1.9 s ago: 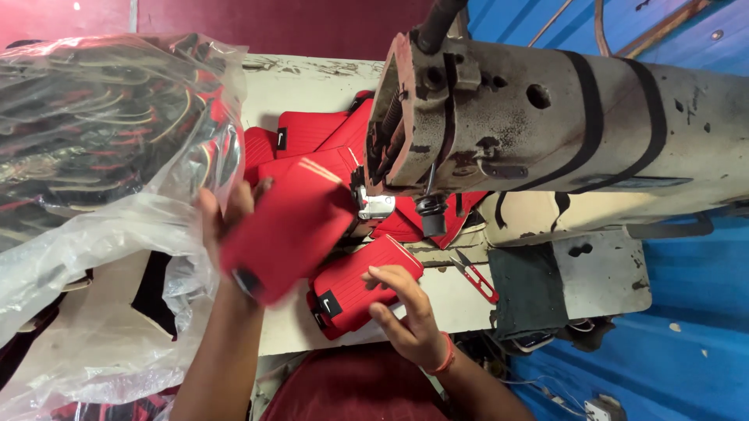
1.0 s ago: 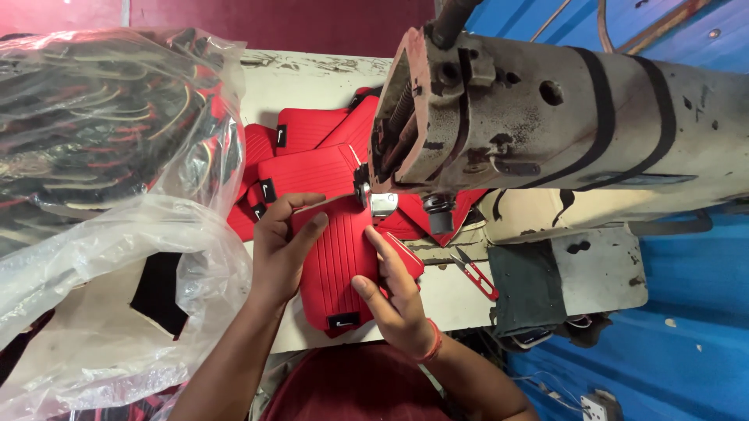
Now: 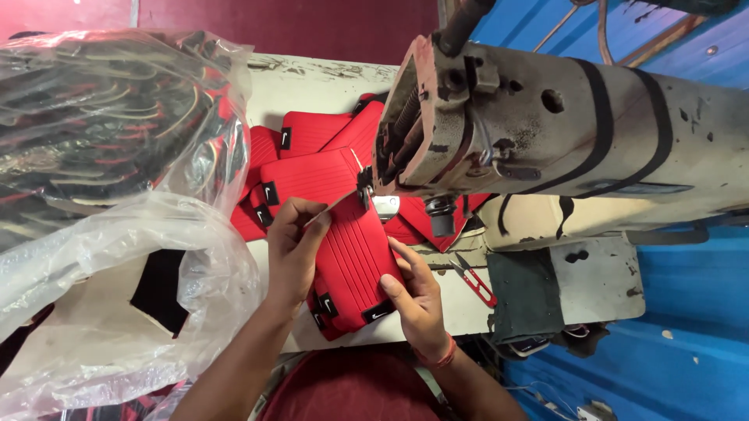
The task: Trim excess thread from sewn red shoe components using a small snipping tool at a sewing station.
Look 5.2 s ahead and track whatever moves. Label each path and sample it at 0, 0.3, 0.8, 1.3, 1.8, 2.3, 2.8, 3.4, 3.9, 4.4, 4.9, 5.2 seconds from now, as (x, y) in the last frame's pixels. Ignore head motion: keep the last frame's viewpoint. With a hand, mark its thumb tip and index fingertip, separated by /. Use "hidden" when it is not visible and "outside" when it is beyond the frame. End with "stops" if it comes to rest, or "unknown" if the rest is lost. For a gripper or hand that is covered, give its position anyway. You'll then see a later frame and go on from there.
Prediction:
red ribbed shoe tongue: (353, 258) (364, 259) (413, 237) (410, 227) (404, 213) (398, 197) (332, 177) (333, 183) (306, 207) (312, 223) (310, 210) (306, 190)
left hand: (323, 217)/(323, 213) (334, 210)/(344, 198) (363, 254)/(356, 221) (359, 233)/(357, 208) (353, 199)/(350, 174) (350, 170)/(350, 152) (348, 219)/(349, 212) (295, 200)/(322, 201) (321, 230)/(313, 193) (332, 245)/(323, 220) (333, 224)/(317, 201) (330, 204)/(316, 186)
right hand: (387, 281)/(391, 241) (409, 272)/(412, 241) (458, 253)/(476, 218) (456, 241)/(473, 206) (458, 217)/(469, 189) (448, 203)/(464, 168) (382, 274)/(384, 256) (368, 278)/(367, 269) (366, 280)/(365, 271) stops

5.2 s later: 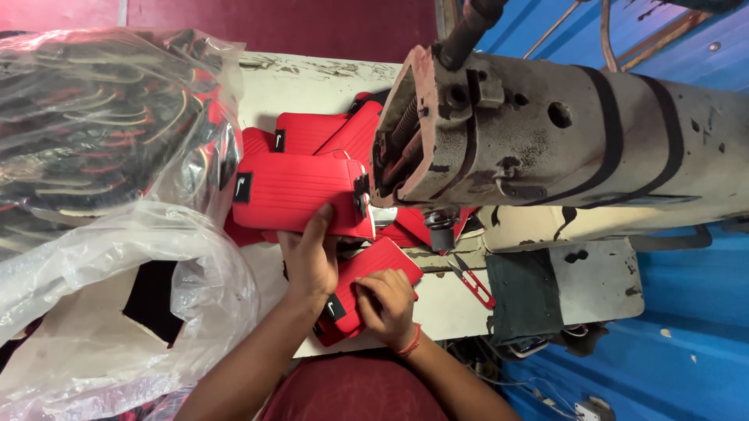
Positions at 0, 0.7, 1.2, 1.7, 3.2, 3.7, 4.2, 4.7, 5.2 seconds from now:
red ribbed shoe tongue: (301, 195) (303, 183) (307, 182) (307, 183) (417, 239) (406, 223) (389, 202) (329, 172) (330, 176)
left hand: (325, 211)/(311, 191) (306, 201)/(297, 179) (268, 192)/(272, 167) (268, 205)/(253, 165) (357, 247)/(358, 232) (352, 219)/(341, 211) (349, 192)/(335, 182) (344, 214)/(347, 205) (337, 216)/(340, 214)
right hand: (360, 290)/(359, 280) (359, 288)/(359, 280) (358, 287)/(357, 280) (359, 287)/(359, 280) (458, 254)/(479, 215) (461, 225)/(474, 190) (458, 204)/(454, 188) (403, 263)/(416, 237) (359, 295)/(361, 279)

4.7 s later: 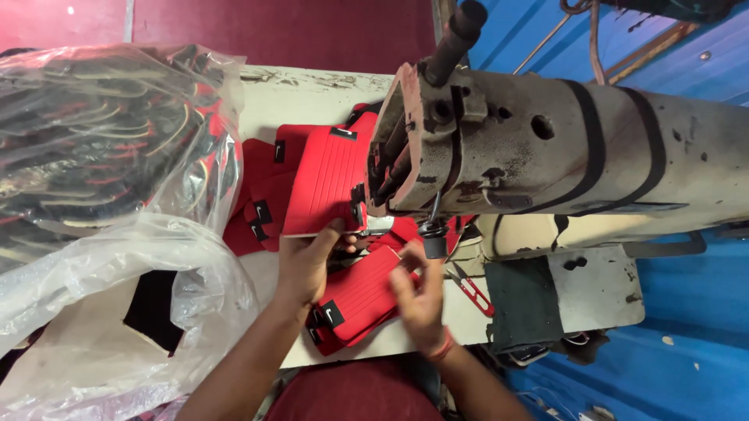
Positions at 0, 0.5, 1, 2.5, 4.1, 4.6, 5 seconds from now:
red ribbed shoe tongue: (325, 181) (326, 187) (314, 194) (304, 242) (303, 202) (309, 158) (299, 159)
left hand: (340, 223)/(344, 214) (334, 225)/(336, 223) (333, 230)/(335, 225) (332, 256)/(326, 244) (339, 211)/(340, 205) (338, 186)/(332, 173) (309, 177)/(303, 179)
right hand: (399, 271)/(413, 245) (356, 303)/(357, 287) (357, 302)/(356, 290) (354, 303)/(353, 293) unknown

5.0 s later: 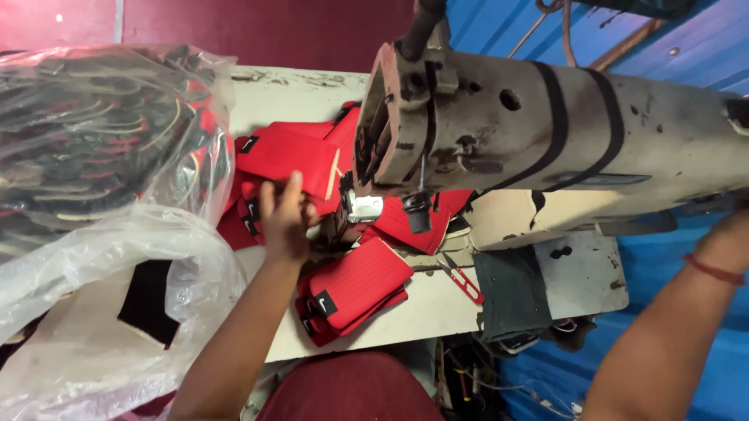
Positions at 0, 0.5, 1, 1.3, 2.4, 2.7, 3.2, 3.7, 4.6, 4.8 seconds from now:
red ribbed shoe tongue: (359, 281) (359, 281) (349, 286) (339, 305) (282, 198) (276, 194) (285, 181) stops
left hand: (300, 178)/(294, 180) (391, 375)/(386, 357) (382, 359)/(380, 320) (387, 368)/(382, 322) (323, 214)/(329, 208) (319, 207)/(325, 209) (318, 232)/(324, 228) (315, 187)/(323, 182) (330, 175)/(334, 174) (317, 177)/(320, 174)

